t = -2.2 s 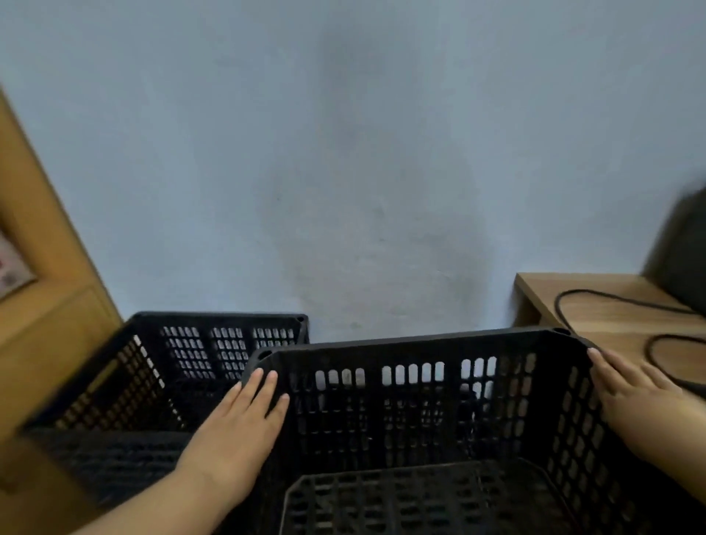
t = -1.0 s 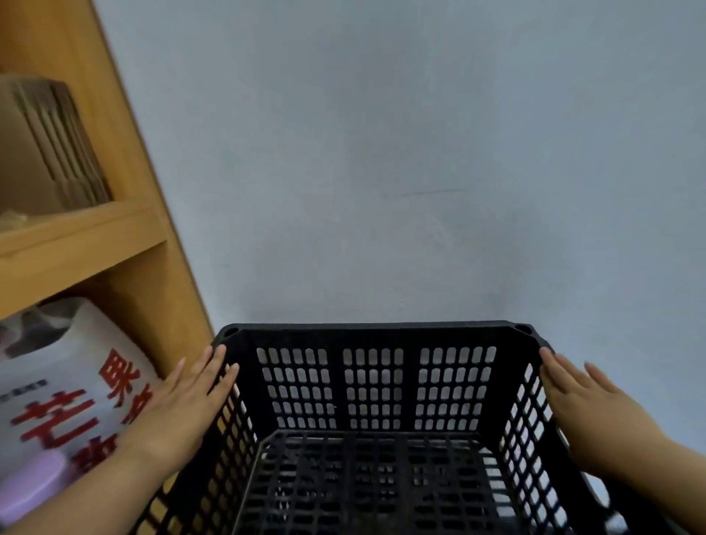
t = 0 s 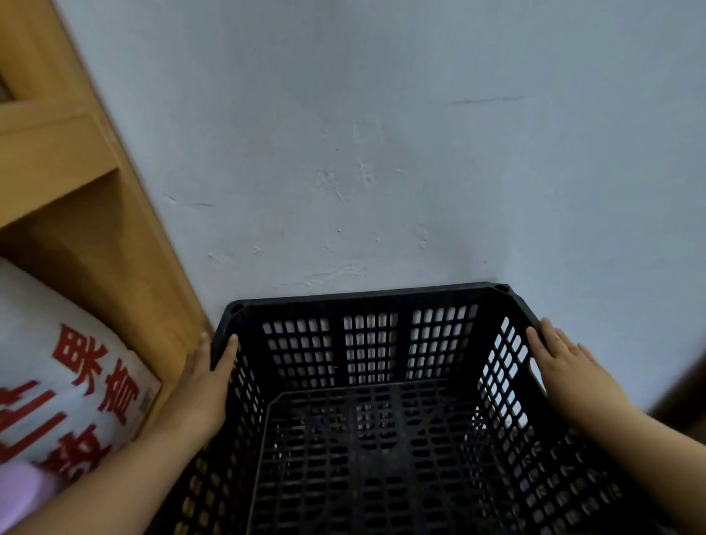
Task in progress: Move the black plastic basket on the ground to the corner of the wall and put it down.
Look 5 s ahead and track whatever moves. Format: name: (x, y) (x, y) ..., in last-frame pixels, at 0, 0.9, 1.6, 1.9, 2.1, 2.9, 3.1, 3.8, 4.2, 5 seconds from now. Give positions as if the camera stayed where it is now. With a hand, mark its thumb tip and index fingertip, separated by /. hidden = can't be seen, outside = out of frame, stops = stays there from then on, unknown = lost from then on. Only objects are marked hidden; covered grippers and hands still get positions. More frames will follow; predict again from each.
black plastic basket: (375, 425) (376, 416) (374, 403) (362, 413) stops
black plastic basket: hidden hidden hidden (604, 480) (604, 480) (604, 480) (599, 509) (609, 529) outside outside
left hand: (213, 397)/(221, 327) (221, 401)/(221, 331) (222, 395)/(226, 330) (306, 377)/(289, 312) (460, 336)/(438, 275) (551, 479)/(527, 441) (519, 498)/(500, 463) (495, 532)/(493, 483) outside outside
right hand: (548, 372)/(534, 320) (552, 372)/(539, 318) (547, 368)/(541, 313) (561, 347)/(571, 311) (671, 355)/(680, 316) (697, 475)/(685, 436) (674, 496)/(662, 458) (701, 511)/(676, 473) outside outside

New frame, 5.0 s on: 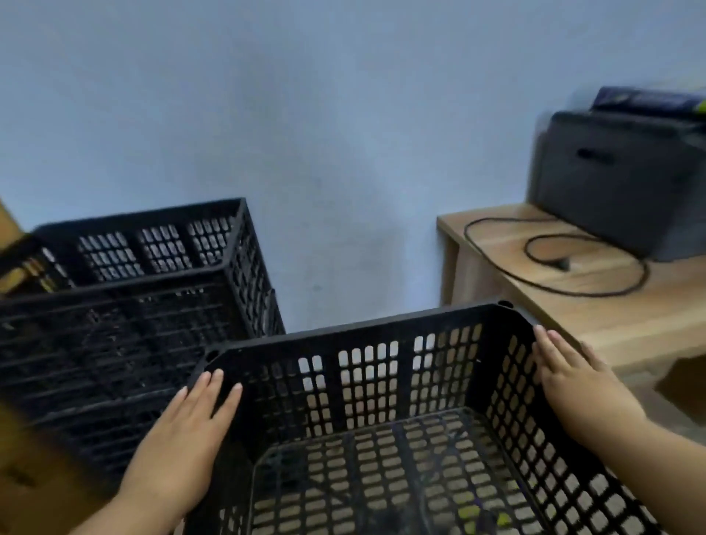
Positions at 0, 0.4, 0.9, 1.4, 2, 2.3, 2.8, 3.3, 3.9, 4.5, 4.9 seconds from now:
black plastic basket: (386, 441) (276, 180) (48, 22) (21, 81) (31, 122) (19, 132) (23, 146) (36, 145) (35, 139) (31, 138) (28, 139)
left hand: (197, 433)/(245, 364) outside outside outside outside outside outside outside outside outside outside
right hand: (551, 381)/(536, 334) (596, 99)/(549, 46) outside (208, 42)/(201, 10) (187, 74)/(186, 54) (186, 91)/(177, 48) (194, 80)/(182, 41) (194, 90)/(184, 44) (197, 86)/(194, 42) (193, 79)/(193, 41) (189, 75)/(191, 44)

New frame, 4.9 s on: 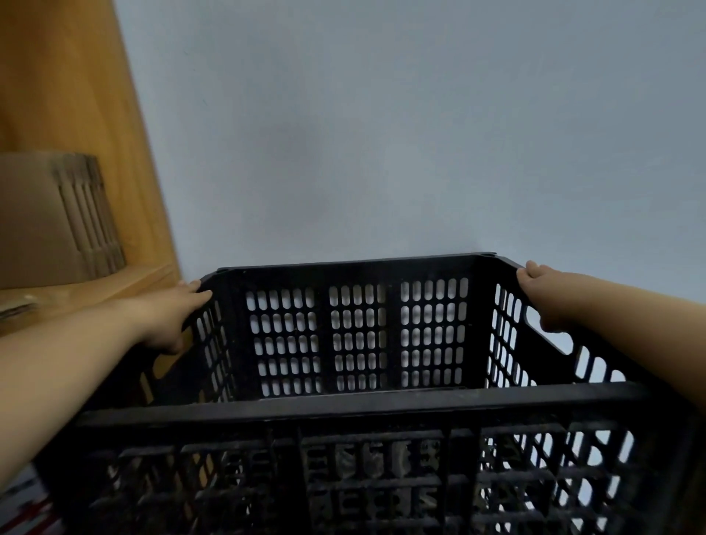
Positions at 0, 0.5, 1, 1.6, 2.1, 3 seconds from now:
left hand: (178, 343)/(205, 283) (175, 342)/(201, 278) (172, 352)/(196, 286) (174, 356)/(191, 290) (173, 352)/(197, 287) (172, 352)/(202, 288)

